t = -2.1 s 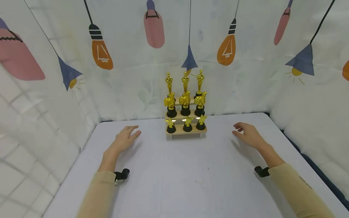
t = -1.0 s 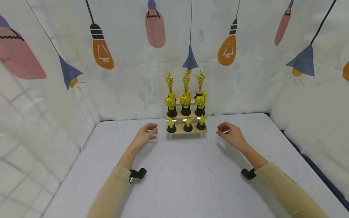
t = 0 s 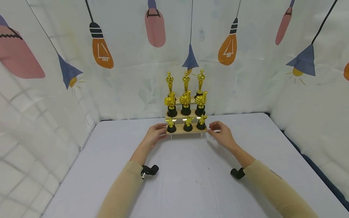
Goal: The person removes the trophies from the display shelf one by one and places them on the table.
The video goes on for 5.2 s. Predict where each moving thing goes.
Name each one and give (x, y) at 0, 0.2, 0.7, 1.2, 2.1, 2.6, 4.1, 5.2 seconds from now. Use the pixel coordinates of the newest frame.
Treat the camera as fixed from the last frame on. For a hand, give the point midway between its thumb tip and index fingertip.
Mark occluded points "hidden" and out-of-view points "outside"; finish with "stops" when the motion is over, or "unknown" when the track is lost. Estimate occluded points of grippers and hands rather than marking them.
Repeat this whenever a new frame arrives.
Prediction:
gold star trophy: (202, 123) (202, 123) (202, 123) (202, 123) (203, 123) (205, 124) (194, 136) (182, 143)
right hand: (204, 129) (203, 127) (200, 125) (198, 124) (198, 125) (201, 127) (189, 140) (176, 147)

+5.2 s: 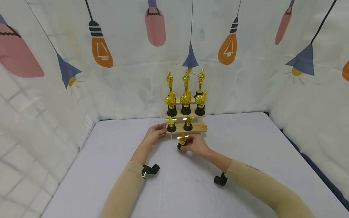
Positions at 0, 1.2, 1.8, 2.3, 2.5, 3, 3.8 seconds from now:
gold star trophy: (182, 142) (173, 142) stops
right hand: (176, 146) (168, 146) (168, 146) (172, 144) (174, 144) (181, 137) (188, 126)

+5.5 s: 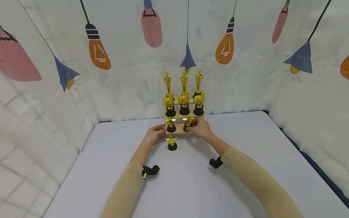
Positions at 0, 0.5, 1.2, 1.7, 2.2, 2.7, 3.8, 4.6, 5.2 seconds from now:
gold star trophy: (188, 124) (189, 127) (187, 136) (185, 139) (185, 142) stops
right hand: (184, 126) (185, 130) (183, 140) (181, 144) (181, 146) (180, 143) (188, 139) (180, 127) (173, 126)

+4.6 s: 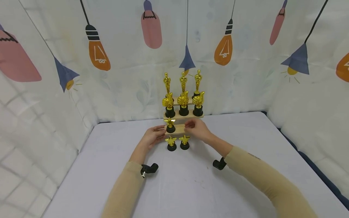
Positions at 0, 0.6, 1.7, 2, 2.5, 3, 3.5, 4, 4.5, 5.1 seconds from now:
gold star trophy: (170, 125) (170, 125) (170, 126) (170, 126) (172, 126) (177, 125) (185, 126) (190, 126) (196, 128) (199, 136)
right hand: (180, 128) (172, 126) (165, 127) (165, 128) (166, 129) (172, 127) (180, 129) (185, 129) (191, 131) (194, 140)

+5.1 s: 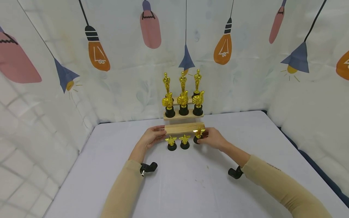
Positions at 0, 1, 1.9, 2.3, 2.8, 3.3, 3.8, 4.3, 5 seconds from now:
right hand: (194, 139) (193, 143) (202, 137) (202, 125) (201, 117) (199, 112) (197, 108) (196, 106) (193, 107)

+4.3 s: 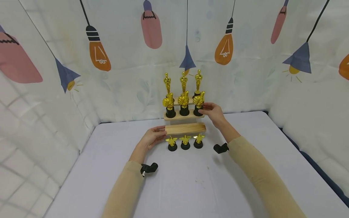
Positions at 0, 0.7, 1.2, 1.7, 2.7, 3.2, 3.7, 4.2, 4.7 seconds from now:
gold thumbs-up trophy: (198, 104) (199, 104) (200, 105) (202, 106) (200, 113) (195, 116) (189, 121) (181, 132) (178, 139)
right hand: (197, 107) (194, 107) (195, 108) (197, 110) (195, 117) (189, 121) (182, 127) (174, 136) (171, 144)

